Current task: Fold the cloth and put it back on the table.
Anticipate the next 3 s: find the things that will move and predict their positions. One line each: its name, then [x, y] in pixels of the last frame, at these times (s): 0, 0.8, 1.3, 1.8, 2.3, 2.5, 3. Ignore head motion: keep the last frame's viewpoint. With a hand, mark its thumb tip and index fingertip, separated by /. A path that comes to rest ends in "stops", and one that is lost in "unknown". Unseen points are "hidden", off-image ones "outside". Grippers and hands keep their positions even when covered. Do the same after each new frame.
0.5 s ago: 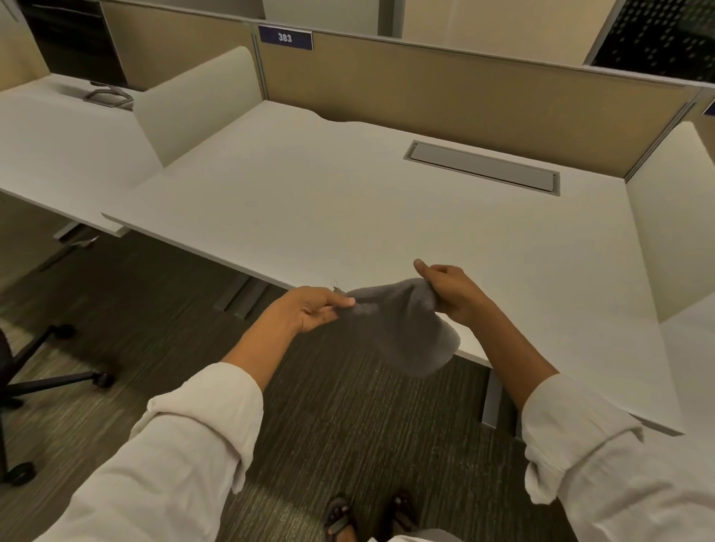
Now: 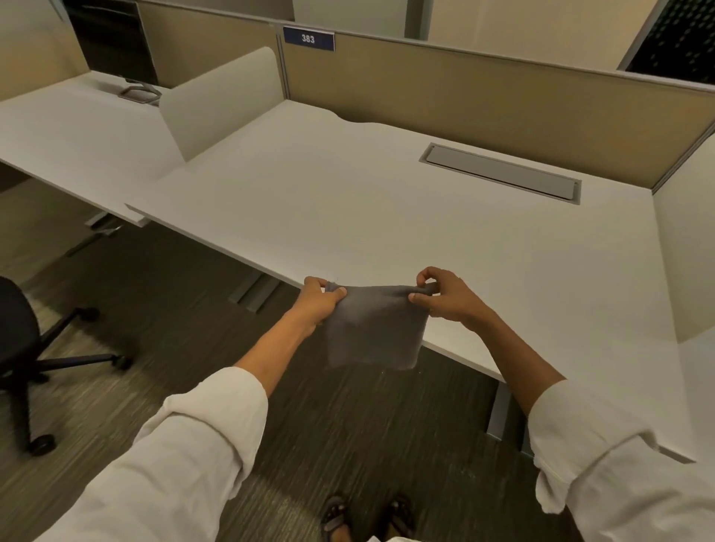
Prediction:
gray cloth: [375, 325] [367, 336] [365, 329] [337, 278] [271, 224] [244, 208] [202, 185]
left hand: [344, 289]/[328, 286] [317, 332]/[328, 330] [319, 342]/[327, 328] [296, 271]/[301, 273] [229, 214]/[235, 220] [205, 203]/[206, 209] [163, 187]/[157, 180]
right hand: [409, 296]/[416, 290] [394, 314]/[391, 304] [391, 309]/[387, 300] [359, 235]/[356, 238] [283, 185]/[296, 187] [259, 177]/[264, 177] [223, 159]/[213, 163]

